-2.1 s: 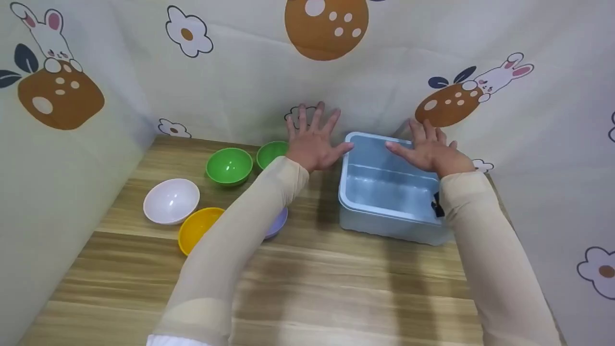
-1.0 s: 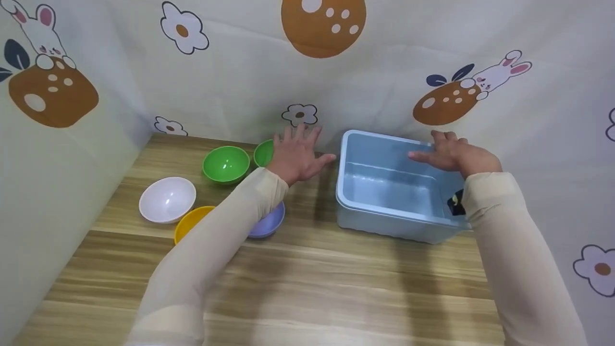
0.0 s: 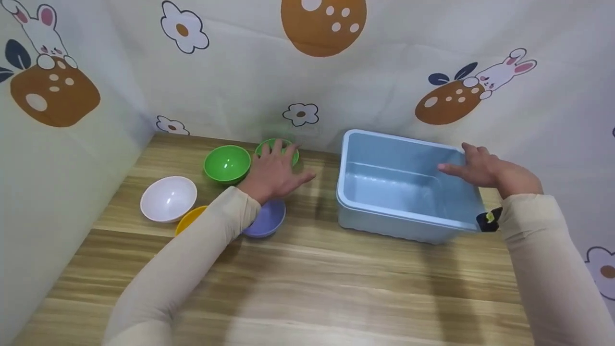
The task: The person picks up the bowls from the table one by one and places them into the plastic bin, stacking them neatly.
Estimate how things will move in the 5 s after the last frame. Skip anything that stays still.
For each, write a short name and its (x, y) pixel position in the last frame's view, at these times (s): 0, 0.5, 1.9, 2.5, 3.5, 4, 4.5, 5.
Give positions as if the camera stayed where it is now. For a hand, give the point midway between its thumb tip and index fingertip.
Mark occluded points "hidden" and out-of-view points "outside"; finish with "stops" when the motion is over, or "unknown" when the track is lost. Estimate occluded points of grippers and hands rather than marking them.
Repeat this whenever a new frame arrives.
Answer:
purple bowl: (262, 217) (262, 217) (262, 217) (262, 217) (270, 210) (271, 207) (274, 198) (277, 183)
left hand: (303, 161) (293, 170) (275, 196) (272, 210) (275, 211) (276, 209) (279, 200) (281, 186)
right hand: (447, 158) (450, 165) (456, 169) (456, 168) (464, 165) (465, 171) (458, 173) (454, 169)

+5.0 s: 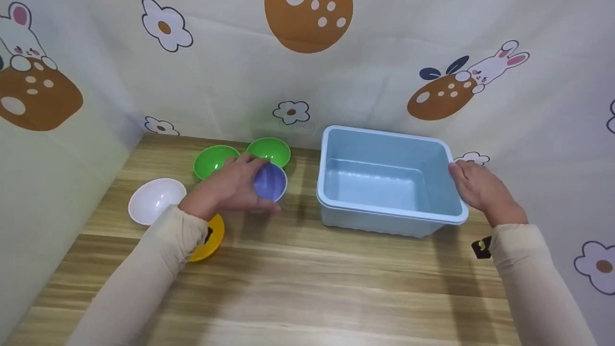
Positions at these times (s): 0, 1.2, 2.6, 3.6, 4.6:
purple bowl: (263, 185) (307, 153) (363, 145) (380, 156) (393, 161)
left hand: (271, 186) (316, 157) (371, 152) (389, 161) (401, 167)

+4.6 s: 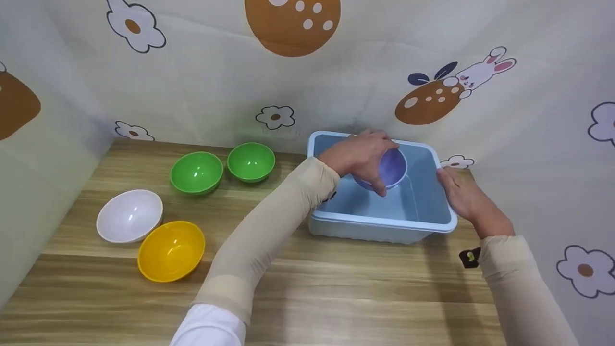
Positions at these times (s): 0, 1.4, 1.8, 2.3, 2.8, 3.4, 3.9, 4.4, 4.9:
purple bowl: (381, 168) (378, 182) (376, 181) (371, 185) (364, 189) stops
left hand: (390, 174) (384, 188) (382, 189) (377, 193) (370, 196) (368, 195) (361, 198) stops

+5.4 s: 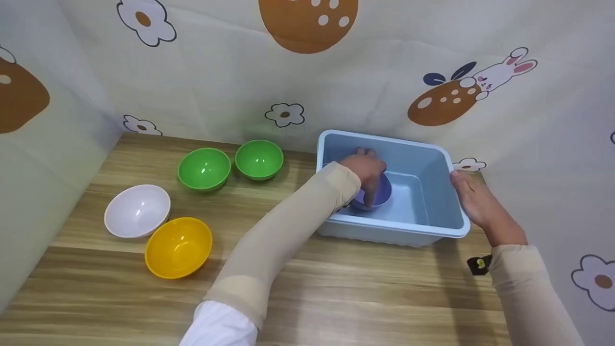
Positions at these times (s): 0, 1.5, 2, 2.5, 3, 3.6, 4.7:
left hand: (373, 192) (392, 158) (390, 142) (372, 128) (355, 122) (314, 114) (276, 144)

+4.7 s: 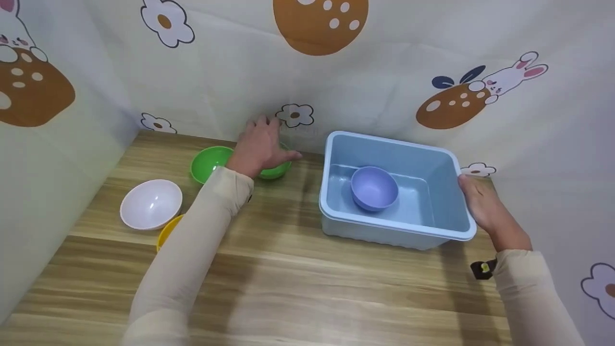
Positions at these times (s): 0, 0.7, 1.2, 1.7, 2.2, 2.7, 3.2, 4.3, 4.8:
left hand: (285, 143) (277, 154) (278, 158) (276, 160) (278, 166) (279, 166) (280, 168) (282, 160) (284, 155)

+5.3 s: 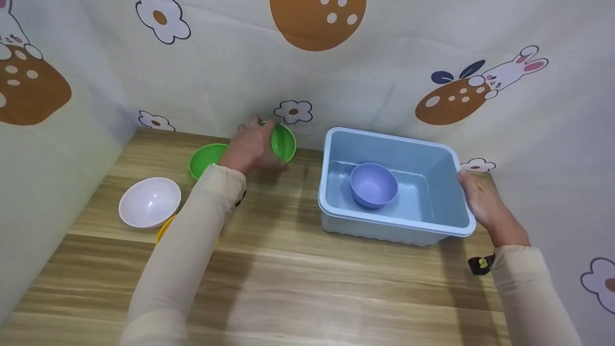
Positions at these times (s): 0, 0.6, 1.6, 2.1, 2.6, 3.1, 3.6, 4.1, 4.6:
green bowl: (273, 143) (275, 138) (293, 130) (307, 128) (325, 127) (347, 129) (378, 133) (386, 142) (389, 147)
left hand: (280, 148) (282, 144) (300, 136) (314, 136) (331, 134) (353, 136) (384, 140) (393, 148) (398, 154)

